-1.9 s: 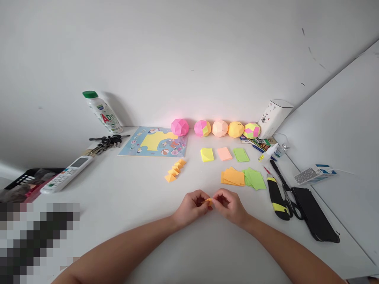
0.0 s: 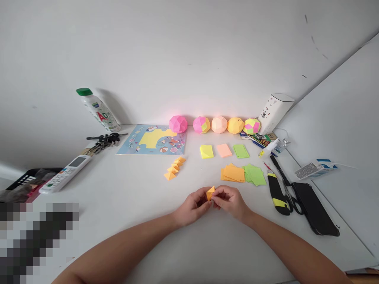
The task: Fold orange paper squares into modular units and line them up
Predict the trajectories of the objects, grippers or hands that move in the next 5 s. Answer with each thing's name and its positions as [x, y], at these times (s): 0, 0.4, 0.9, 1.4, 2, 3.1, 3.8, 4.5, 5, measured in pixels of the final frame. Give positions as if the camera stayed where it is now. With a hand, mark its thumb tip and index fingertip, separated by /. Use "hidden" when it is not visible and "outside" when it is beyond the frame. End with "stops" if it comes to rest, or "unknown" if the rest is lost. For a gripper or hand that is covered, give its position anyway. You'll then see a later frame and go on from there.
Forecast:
folded orange paper unit: [210, 193] [210, 193] [212, 197] [213, 196] [212, 193] [212, 193] [211, 193] [203, 182] [165, 178]
left hand: [212, 201]/[218, 191] [210, 198]/[215, 189] [210, 203]/[216, 193] [209, 203]/[215, 192] [210, 199]/[210, 189] [209, 192]/[208, 196] [207, 190]/[208, 194] [220, 235]/[223, 197] [219, 236]/[222, 198]
right hand: [213, 198]/[214, 198] [213, 198]/[215, 192] [215, 205]/[214, 204] [215, 203]/[213, 201] [215, 197]/[219, 201] [217, 198]/[212, 193] [216, 192]/[212, 194] [210, 182]/[208, 183] [172, 177]/[172, 182]

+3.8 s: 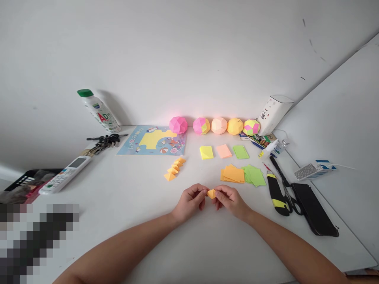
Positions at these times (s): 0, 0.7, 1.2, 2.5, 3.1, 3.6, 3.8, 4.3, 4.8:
folded orange paper unit: [211, 193] [202, 183] [165, 179] stops
left hand: [207, 190]/[208, 195] [220, 236]/[223, 198] [219, 237]/[222, 198] [219, 237]/[224, 201] stops
right hand: [216, 192]/[212, 195] [210, 183]/[208, 183] [172, 178]/[172, 182] [173, 181]/[173, 182] [209, 187]/[203, 186] [229, 178]/[227, 174] [229, 178]/[227, 178] [229, 178]/[227, 181] [233, 177]/[228, 181]

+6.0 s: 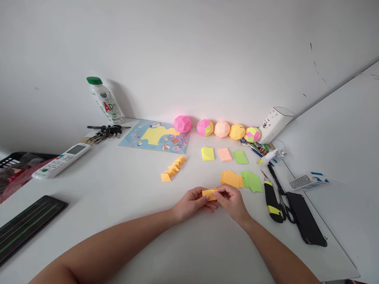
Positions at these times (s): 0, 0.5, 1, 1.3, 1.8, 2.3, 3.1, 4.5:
right hand: [215, 193]/[217, 197] [215, 194]/[215, 192] [214, 193]/[214, 191] [215, 193]/[215, 192] [215, 193]/[212, 189] [215, 193]/[212, 191] [215, 192]/[214, 197] [215, 192]/[214, 195]

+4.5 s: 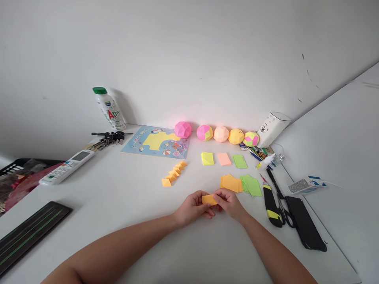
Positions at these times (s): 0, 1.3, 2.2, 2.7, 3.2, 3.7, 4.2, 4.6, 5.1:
left hand: [212, 203]/[210, 201] [212, 202]/[210, 202] [212, 200]/[209, 205] [213, 201]/[210, 208] [214, 203]/[212, 207] [214, 202]/[209, 207] [215, 206]/[210, 209] [211, 201]/[207, 205] [213, 203]/[208, 206]
right hand: [214, 196]/[213, 200] [215, 196]/[214, 200] [213, 197]/[215, 201] [214, 197]/[216, 202] [214, 197]/[217, 202] [212, 204]/[214, 206] [213, 209]/[214, 209] [218, 201]/[220, 203] [214, 205]/[212, 204]

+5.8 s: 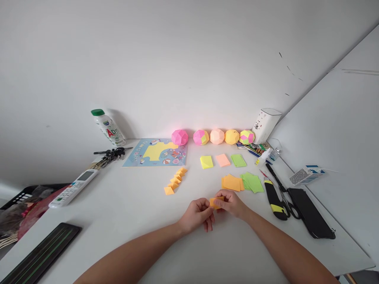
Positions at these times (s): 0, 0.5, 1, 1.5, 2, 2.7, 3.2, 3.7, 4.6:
orange paper square: [216, 203] [216, 204] [216, 204] [216, 205] [215, 204] [212, 197] [213, 197] [215, 195] [212, 199]
left hand: [216, 206]/[211, 211] [216, 205]/[212, 211] [217, 205]/[212, 212] [217, 206]/[211, 214] [217, 207]/[213, 212] [214, 201]/[209, 207] [214, 201]/[210, 207] [208, 195]/[207, 202] [212, 198]/[210, 201]
right hand: [215, 203]/[216, 203] [214, 202]/[215, 206] [214, 202]/[215, 206] [214, 201]/[216, 208] [214, 199]/[216, 205] [216, 203]/[217, 204] [213, 205]/[213, 204] [217, 200]/[217, 202] [213, 203]/[213, 194]

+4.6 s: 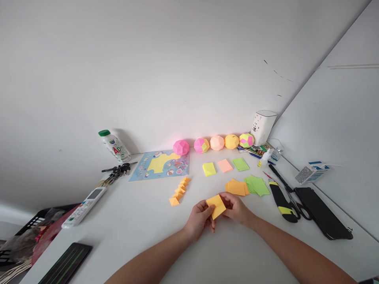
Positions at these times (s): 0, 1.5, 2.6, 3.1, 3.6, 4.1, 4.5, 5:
orange paper square: [216, 206] [210, 197] [210, 197] [211, 203] [213, 205] [214, 206] [213, 206] [215, 200]
left hand: [216, 204]/[215, 208] [211, 200]/[210, 206] [211, 200]/[210, 206] [210, 200]/[208, 204] [212, 202]/[211, 206] stops
right hand: [218, 210]/[217, 201] [220, 205]/[225, 206] [220, 207]/[224, 207] [221, 204]/[221, 199] [218, 215]/[216, 210] [218, 220]/[214, 210] [217, 218]/[214, 211] [219, 205]/[216, 206]

